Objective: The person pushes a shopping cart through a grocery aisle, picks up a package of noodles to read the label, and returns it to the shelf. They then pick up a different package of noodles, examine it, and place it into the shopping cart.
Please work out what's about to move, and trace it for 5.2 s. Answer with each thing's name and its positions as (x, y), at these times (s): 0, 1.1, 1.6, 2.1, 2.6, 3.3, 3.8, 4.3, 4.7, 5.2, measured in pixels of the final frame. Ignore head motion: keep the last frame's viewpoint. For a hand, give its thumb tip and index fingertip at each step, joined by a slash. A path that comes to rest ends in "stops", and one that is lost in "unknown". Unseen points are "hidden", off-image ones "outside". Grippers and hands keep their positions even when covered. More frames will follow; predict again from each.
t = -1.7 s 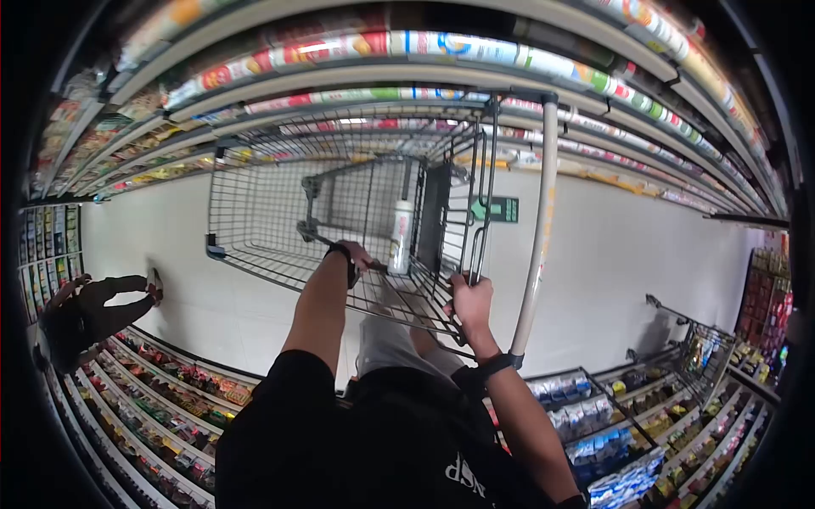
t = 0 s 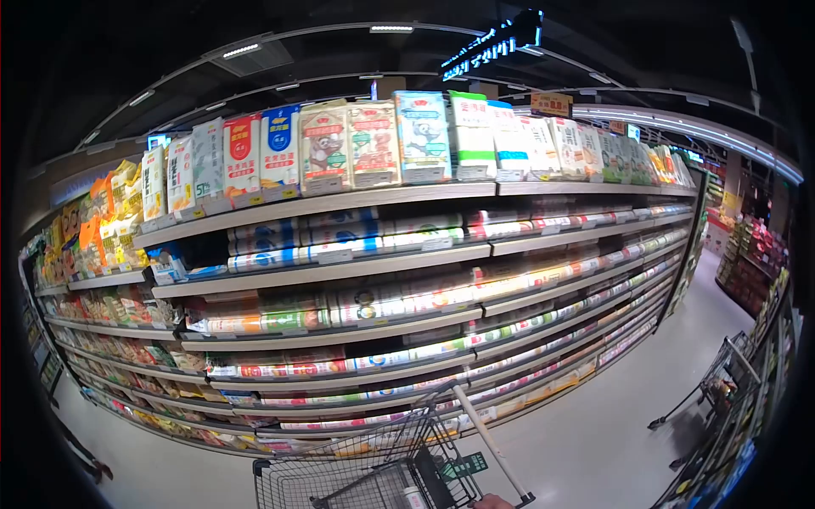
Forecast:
wire shopping cart: (382, 473) hidden hidden (529, 429) (555, 422) (577, 403) (585, 388) (599, 382) (609, 376) (614, 371)

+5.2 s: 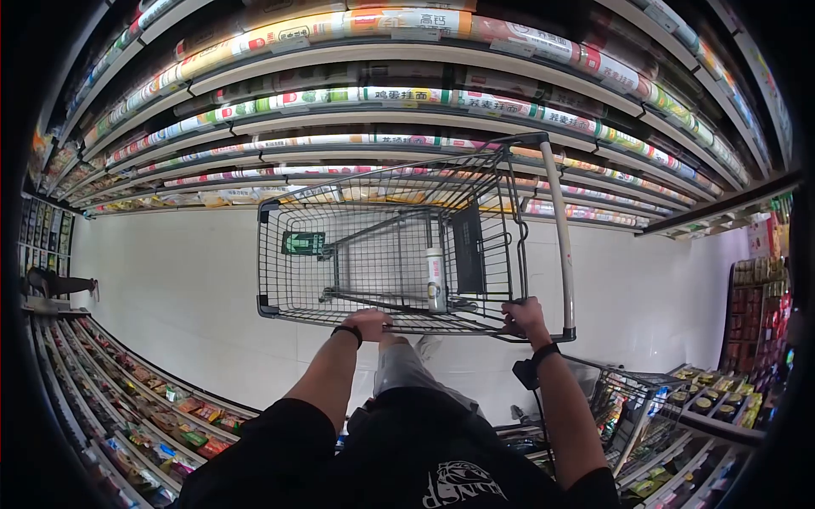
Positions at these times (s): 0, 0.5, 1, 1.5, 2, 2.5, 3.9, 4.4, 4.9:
wire shopping cart: (410, 252) (420, 246) (421, 240) (418, 239) (412, 235) (406, 223) (393, 228) (410, 240) (413, 242)
left hand: (381, 334)/(387, 329) (380, 319)/(389, 317) (377, 316)/(385, 315) (371, 310)/(380, 310) (363, 299)/(372, 300) (352, 287)/(361, 288) (368, 309)/(374, 296) (389, 330)/(390, 318) (386, 327)/(387, 316)
right hand: (505, 308)/(507, 313) (509, 304)/(510, 310) (506, 304)/(507, 309) (502, 303)/(501, 308) (493, 299)/(491, 305) (482, 293)/(481, 300) (490, 297)/(490, 304) (508, 306)/(508, 310) (506, 301)/(530, 271)

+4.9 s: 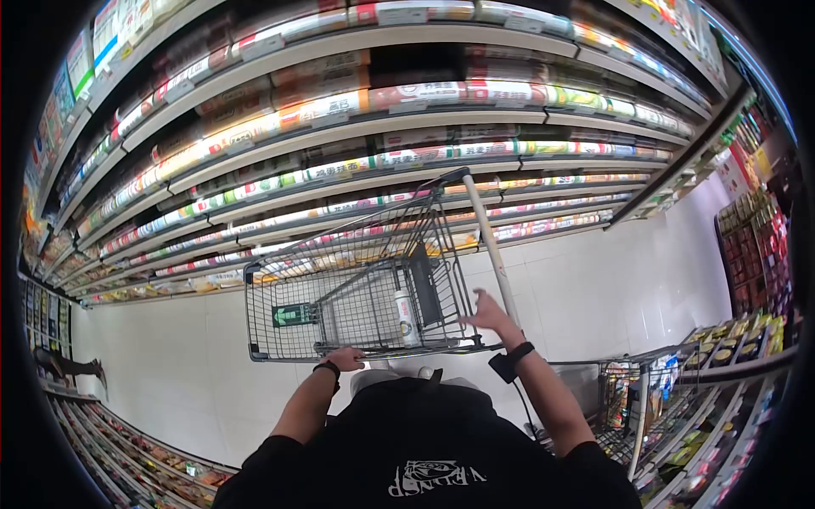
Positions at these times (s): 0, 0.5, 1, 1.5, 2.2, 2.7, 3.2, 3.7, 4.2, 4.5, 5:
wire shopping cart: (372, 290) (377, 299) (371, 303) (328, 304) (286, 313) (238, 328) (228, 340) (219, 352) (203, 352) (191, 346) (181, 329)
left hand: (364, 367)/(364, 358) (356, 368)/(358, 360) (345, 367)/(350, 359) (343, 372)/(338, 360) (295, 375)/(297, 367) (325, 317)/(304, 294) (277, 340)/(267, 349) (252, 361)/(245, 375) (252, 364)/(248, 382) (227, 356)/(241, 366) (217, 346)/(235, 362)
right hand: (458, 320)/(476, 290) (482, 270)/(497, 280) (466, 280)/(478, 288) (429, 296)/(439, 303) (358, 339)/(381, 297) (414, 378)/(417, 374) (481, 415)/(478, 417) (502, 401)/(497, 403) (451, 360)/(448, 360) (430, 352)/(428, 352) (365, 284)/(364, 287)

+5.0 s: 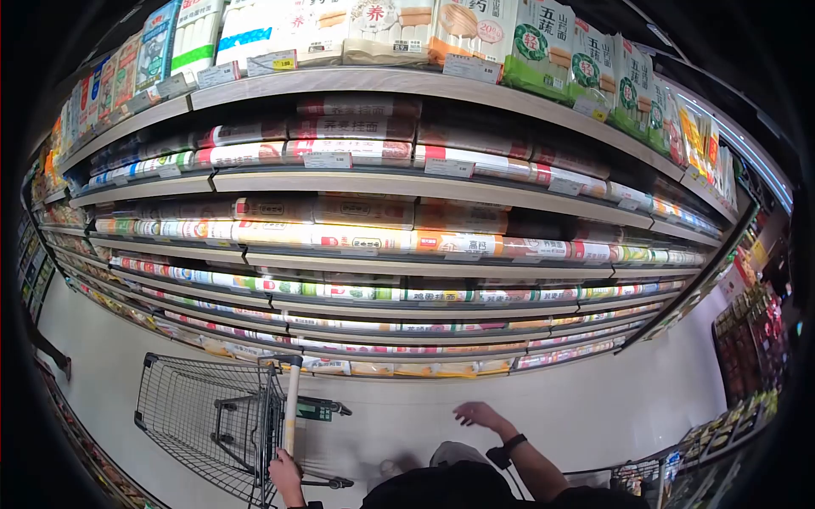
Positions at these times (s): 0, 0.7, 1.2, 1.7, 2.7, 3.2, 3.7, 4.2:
wire shopping cart: (229, 417) (206, 398) (204, 385) (204, 375) (159, 371) (145, 368) (144, 372) (129, 358)
left hand: (278, 449)/(295, 467) (246, 434)/(257, 445) (240, 423)/(246, 440) (236, 410)/(232, 422) (187, 401)/(191, 407) (162, 393)/(165, 401) (158, 393)/(166, 406) (148, 383)/(157, 402)
right hand: (460, 411)/(454, 412) (463, 167)/(460, 159) (458, 160)/(460, 155) (458, 157)/(457, 153) (451, 152)/(457, 154) (457, 153)/(460, 152) (339, 200)/(327, 181) (332, 201)/(323, 171)

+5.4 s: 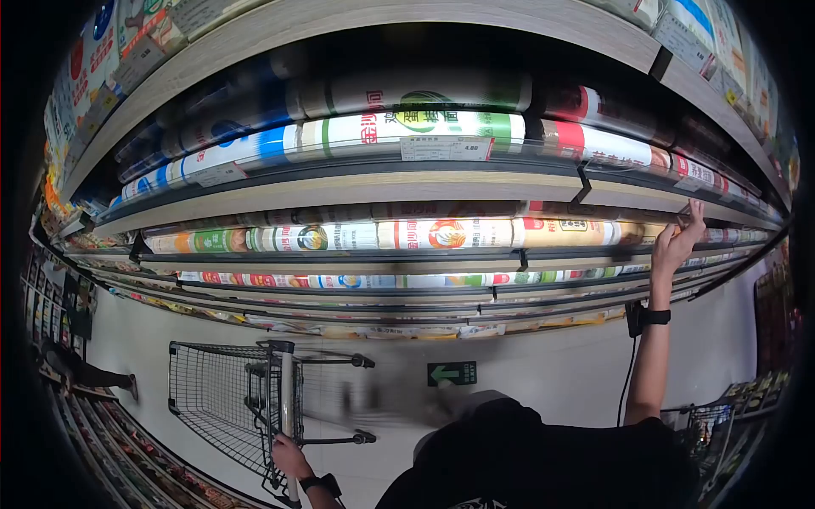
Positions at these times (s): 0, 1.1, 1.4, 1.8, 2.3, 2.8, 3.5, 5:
wire shopping cart: (244, 405) (211, 385) (201, 373) (198, 370) (197, 361) (199, 365) (185, 357) (182, 356)
left hand: (275, 433)/(285, 445) (250, 412)/(265, 422) (241, 407)/(255, 419) (233, 404)/(245, 416) (232, 398)/(218, 392) (237, 400)/(225, 392) (237, 396)/(233, 388) (222, 392)/(216, 390)
right hand: (678, 225)/(694, 199) (353, 220)/(306, 180) (314, 230)/(277, 186) (317, 237)/(287, 198) (324, 240)/(298, 192) (321, 241)/(298, 187) (272, 208)/(279, 182) (236, 286)/(218, 256)

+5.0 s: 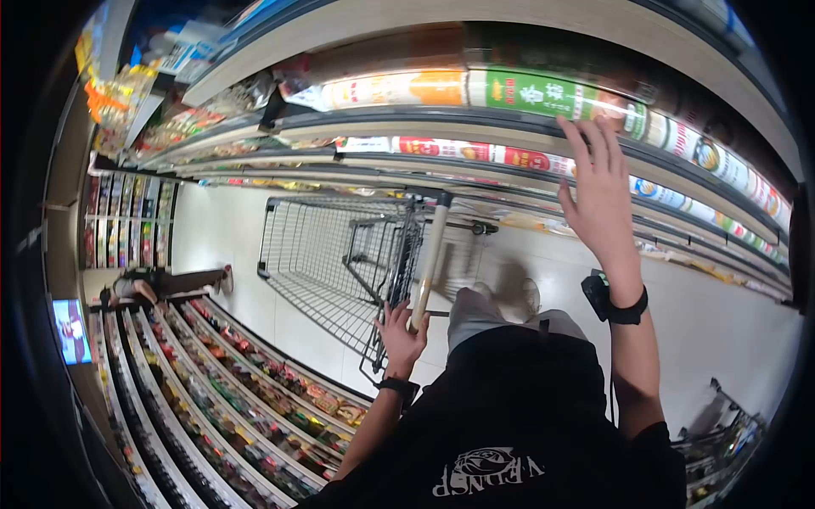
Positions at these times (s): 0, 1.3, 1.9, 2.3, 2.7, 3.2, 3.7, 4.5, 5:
wire shopping cart: (357, 267) (266, 263) (256, 258) (242, 250) (238, 249) (240, 245) (236, 241) (234, 238) (245, 237)
left hand: (427, 317)/(414, 313) (305, 295)/(301, 300) (287, 299)/(282, 293) (277, 290)/(277, 281) (267, 282)/(268, 274) (269, 277)/(269, 278) (270, 206)/(272, 219) (271, 203)/(274, 222) (286, 204)/(286, 227)
right hand: (576, 181)/(568, 124) (363, 164)/(342, 150) (366, 140)/(353, 138) (357, 132)/(345, 130) (348, 138)/(337, 115) (351, 136)/(340, 109) (351, 142)/(337, 111) (355, 136)/(335, 110) (367, 145)/(340, 113)

